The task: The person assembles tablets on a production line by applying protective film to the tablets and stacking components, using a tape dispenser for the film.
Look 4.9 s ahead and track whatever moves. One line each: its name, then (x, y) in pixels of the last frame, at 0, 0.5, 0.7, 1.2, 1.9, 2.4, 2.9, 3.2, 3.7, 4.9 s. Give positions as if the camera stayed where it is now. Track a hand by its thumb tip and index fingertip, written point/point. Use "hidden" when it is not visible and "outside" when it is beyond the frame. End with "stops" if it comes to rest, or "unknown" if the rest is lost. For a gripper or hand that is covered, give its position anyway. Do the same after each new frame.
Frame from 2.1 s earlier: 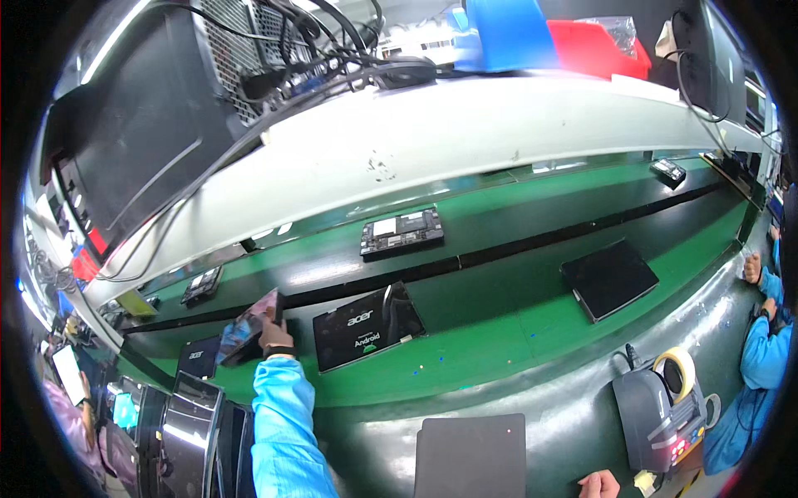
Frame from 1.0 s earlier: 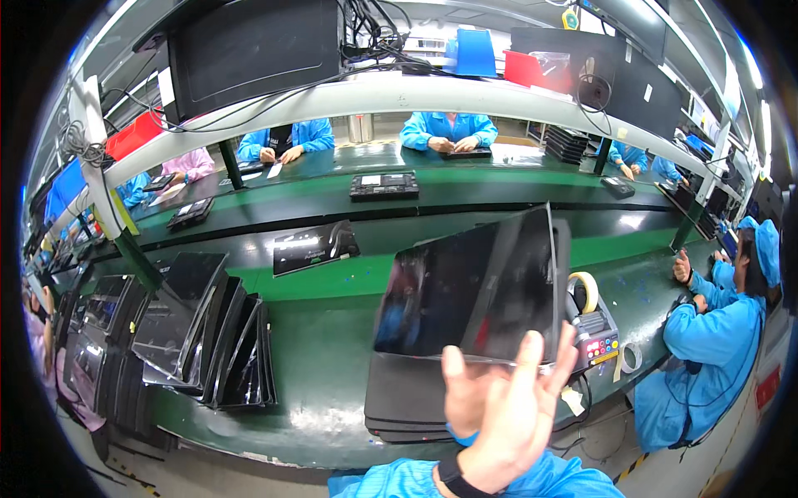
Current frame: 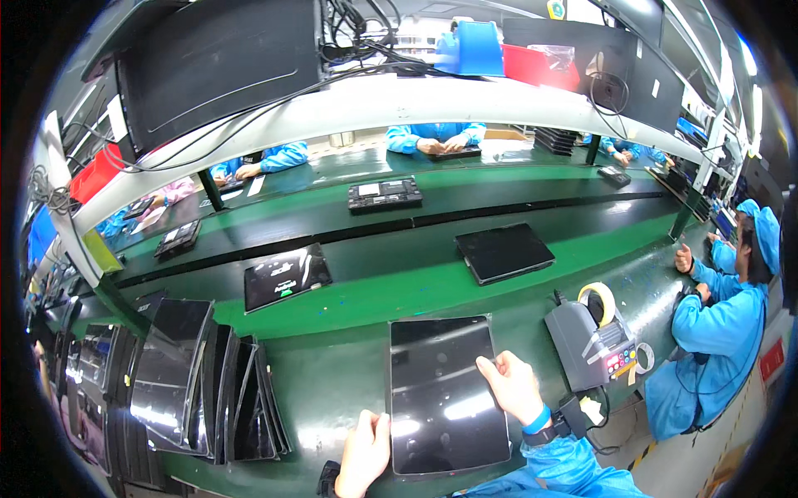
black tablet with protective film: (446, 395) (458, 395) (453, 397) (446, 401) (470, 386) (475, 386) (462, 390) (465, 391) (461, 393) (452, 395)
small piece of masking tape: hidden hidden hidden hidden hidden hidden (611, 380) (605, 367) (499, 351) (496, 349)
left hand: (393, 422)/(383, 428) (403, 388)/(393, 380) (447, 326)/(448, 315) (449, 330)/(442, 327) (451, 375)/(460, 360) (454, 381)/(462, 371) (441, 386)/(449, 380) (451, 388)/(460, 382) (453, 391)/(460, 383) (495, 389)/(498, 353)
right hand: (481, 362)/(500, 374) (501, 368)/(502, 379) (529, 380)/(521, 389) (592, 401)/(581, 410) (633, 354)/(627, 357) (637, 361)/(630, 361) (615, 379)/(604, 382) (609, 369)/(604, 372) (498, 347)/(504, 358) (503, 344)/(489, 358)

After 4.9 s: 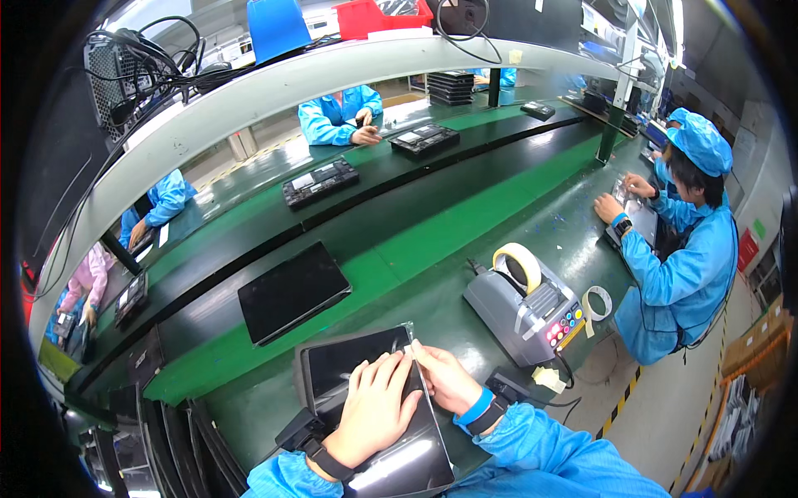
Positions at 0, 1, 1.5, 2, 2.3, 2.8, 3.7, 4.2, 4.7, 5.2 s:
black tablet with protective film: (374, 413) (376, 413) (360, 401) (396, 417) (411, 421) (415, 430) (402, 459) (422, 471) (426, 497) (420, 489)
small piece of masking tape: (410, 350) hidden hidden (481, 413) (486, 429) (493, 436) (477, 462) (490, 480) hidden hidden
small piece of masking tape: hidden hidden hidden hidden hidden hidden (610, 307) (563, 352) (473, 416) (367, 465)
left hand: (418, 397)/(408, 358) (419, 407)/(394, 355) (297, 450)/(255, 433) (288, 465)/(266, 446) (297, 476)/(277, 453) (300, 471)/(283, 451) (311, 484)/(293, 468) (351, 478)/(330, 463) (363, 487)/(346, 470) (349, 482)/(322, 460)
right hand: (416, 342)/(405, 361) (411, 337)/(399, 349) (458, 355)/(435, 373) (571, 347)/(557, 360) (590, 306)/(581, 307) (578, 310)/(577, 304) (614, 313)/(609, 317) (565, 356)/(563, 355) (395, 479)/(397, 456) (385, 472)/(380, 461)

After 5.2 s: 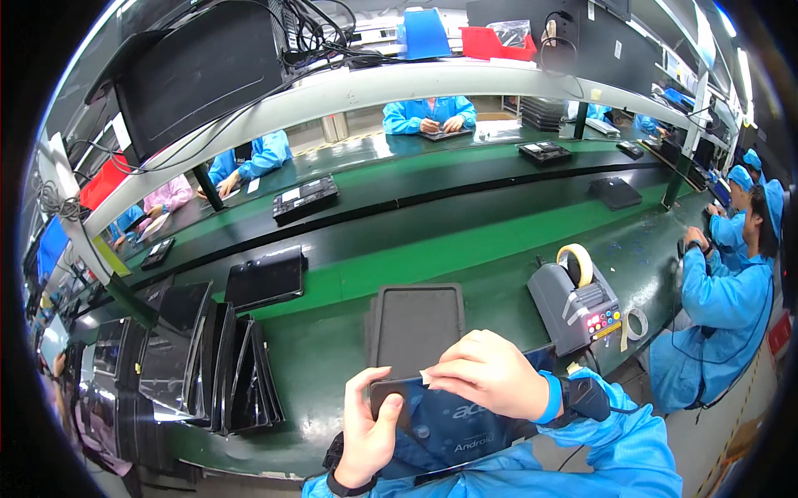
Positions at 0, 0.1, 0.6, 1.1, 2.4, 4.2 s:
black tablet with protective film: (459, 417) (459, 416) (448, 414) (460, 410) (473, 442) (280, 266)
black tablet with protective film: (264, 279) (264, 279) (264, 279) (264, 279) (264, 279) (186, 312)
small piece of masking tape: (425, 376) (428, 378) (440, 378) (447, 378) (445, 421) hidden
left hand: (399, 396)/(383, 370) (399, 396)/(380, 367) (402, 398)/(392, 384) (405, 394)/(402, 388) (412, 429)/(413, 428) (196, 325)/(191, 327)
right hand: (438, 387)/(438, 374) (437, 386)/(436, 372) (448, 391)/(459, 377) (454, 391)/(458, 379) (457, 427)/(454, 419) (515, 320)/(510, 323)

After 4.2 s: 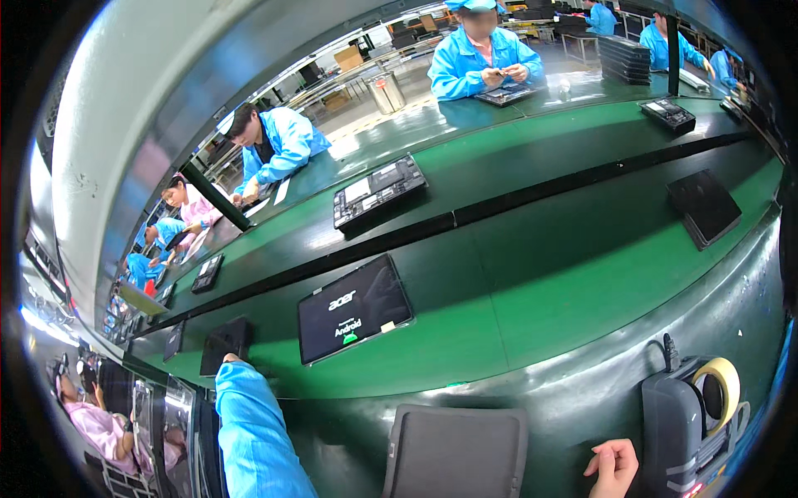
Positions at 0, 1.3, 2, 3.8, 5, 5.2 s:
black tablet with protective film: (226, 345) (360, 471) outside outside outside outside
flat dark gray foam pad: (231, 350) (382, 449) outside outside hidden hidden
left hand: (238, 356)/(234, 358) outside/(349, 479) outside outside/(384, 453) (373, 443)/(356, 439) (398, 444)/(375, 435)
right hand: (606, 449)/(599, 450) (564, 493)/(550, 483) outside outside/(527, 490) outside outside

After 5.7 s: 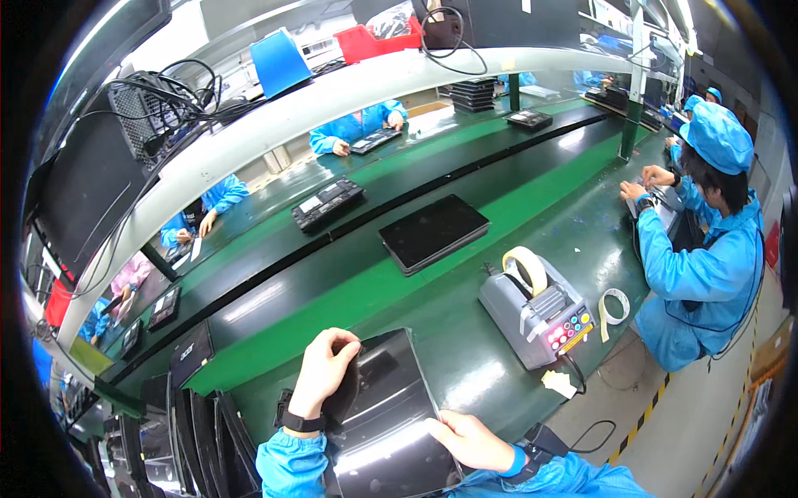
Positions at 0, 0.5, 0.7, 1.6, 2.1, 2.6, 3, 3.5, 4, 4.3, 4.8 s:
black tablet with protective film: (387, 421) (392, 409) (394, 407) (395, 420) (394, 417) (394, 420) (397, 418) (399, 415) (386, 400) (370, 396) (351, 429)
small piece of masking tape: hidden hidden hidden (541, 340) (413, 346) (415, 346) (410, 343) hidden hidden hidden hidden
left hand: (358, 346)/(354, 342) (345, 340)/(342, 344) (347, 341)/(343, 344) (351, 343)/(348, 343) (352, 344)/(349, 344) (375, 356)/(368, 340) (376, 343)/(363, 343) (377, 343)/(364, 340) (280, 403)/(280, 389) (334, 460)/(293, 437) (269, 488)/(251, 471)
right hand: (431, 425)/(441, 435) (588, 349)/(580, 354) (591, 335)/(583, 338) (539, 346)/(536, 348) (411, 344)/(426, 354) (431, 343)/(441, 344) (413, 347)/(428, 349) (407, 335)/(421, 352) (432, 315)/(431, 337) (470, 308)/(454, 336) (496, 368)/(478, 385)

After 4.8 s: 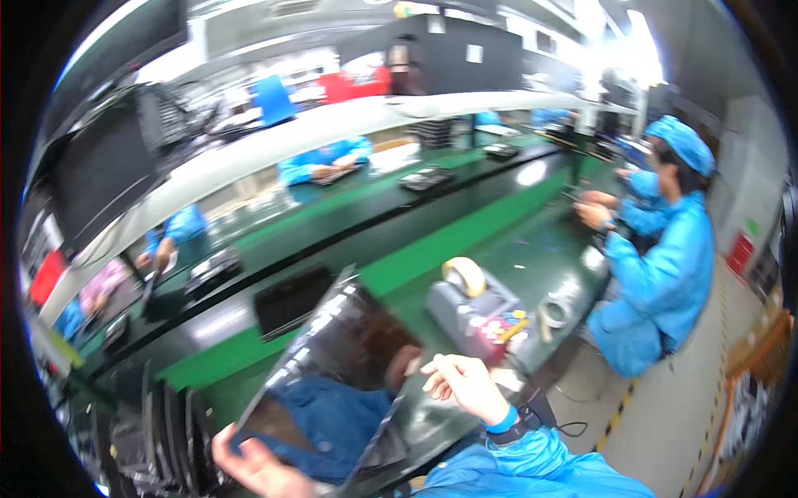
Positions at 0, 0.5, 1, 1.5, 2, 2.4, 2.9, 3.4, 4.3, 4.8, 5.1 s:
black tablet with protective film: (327, 388) (373, 380) (378, 381) (371, 427) (372, 441) (366, 438) (293, 255) (337, 253) (322, 277) stops
black tablet with protective film: (294, 301) (294, 301) (294, 301) (294, 301) (294, 301) (294, 301) (294, 301) (294, 301) (244, 308) (217, 313) (307, 379)
small piece of masking tape: hidden (450, 380) (455, 380) hidden hidden hidden (345, 256) (385, 270) (363, 287) (363, 287) hidden
small piece of masking tape: hidden hidden (522, 348) (397, 389) (354, 396) (340, 405) (231, 258) hidden hidden hidden hidden
left hand: (249, 439)/(233, 425) (250, 425)/(243, 411) (259, 415)/(253, 402) (319, 424)/(306, 408) (328, 424)/(315, 406) (315, 427)/(305, 410) (208, 276)/(210, 266) (300, 265)/(301, 269) (205, 309)/(206, 328) (196, 370)/(207, 357) (306, 471)/(318, 453)
right hand: (452, 352)/(437, 369) (534, 318)/(533, 315) (535, 344)/(522, 351) (416, 387)/(425, 375) (360, 386)/(368, 365) (347, 409)/(344, 394) (498, 360)/(491, 364) (455, 410)/(451, 412) (446, 407)/(446, 410) (393, 368)/(385, 353) (347, 361)/(342, 347)

